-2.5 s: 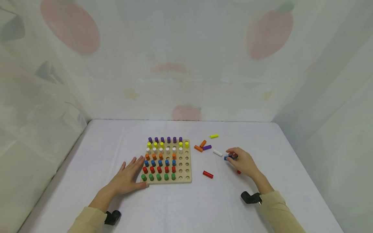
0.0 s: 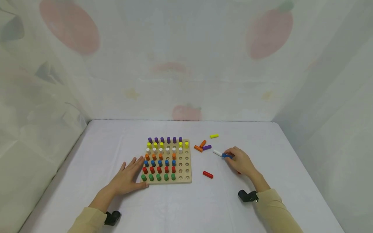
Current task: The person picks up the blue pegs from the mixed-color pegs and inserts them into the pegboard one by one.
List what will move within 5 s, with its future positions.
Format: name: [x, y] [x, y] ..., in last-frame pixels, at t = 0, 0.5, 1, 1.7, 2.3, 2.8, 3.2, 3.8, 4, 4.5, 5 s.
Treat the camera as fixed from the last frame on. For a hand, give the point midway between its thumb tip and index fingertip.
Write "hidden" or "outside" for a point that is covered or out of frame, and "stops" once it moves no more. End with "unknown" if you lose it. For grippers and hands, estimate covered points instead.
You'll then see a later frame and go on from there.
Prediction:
blue peg: [226, 155] [223, 154] [216, 153] [206, 153] [198, 154] [192, 156] [188, 157] [182, 160] stops
right hand: [221, 157] [218, 155] [210, 154] [200, 155] [193, 156] [187, 158] [182, 159] [176, 162] stops

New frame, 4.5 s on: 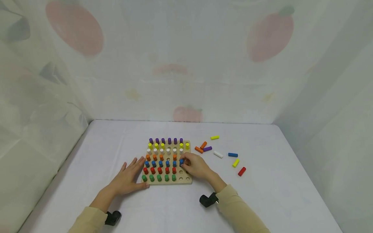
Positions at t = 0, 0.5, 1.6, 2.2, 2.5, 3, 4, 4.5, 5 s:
right hand: [176, 164] [177, 164] [179, 162] [194, 158] [203, 154] [214, 151] [226, 154] stops

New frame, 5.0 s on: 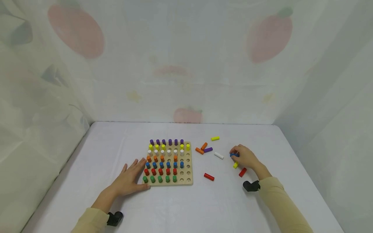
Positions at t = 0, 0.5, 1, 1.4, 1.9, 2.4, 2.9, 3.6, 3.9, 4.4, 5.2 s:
blue peg: [234, 154] [234, 153] [229, 150] [223, 150] [213, 152] [204, 154] [196, 158] [190, 161] [189, 163] stops
right hand: [228, 157] [228, 155] [223, 152] [218, 152] [208, 153] [199, 155] [192, 159] [186, 162] [185, 163] stops

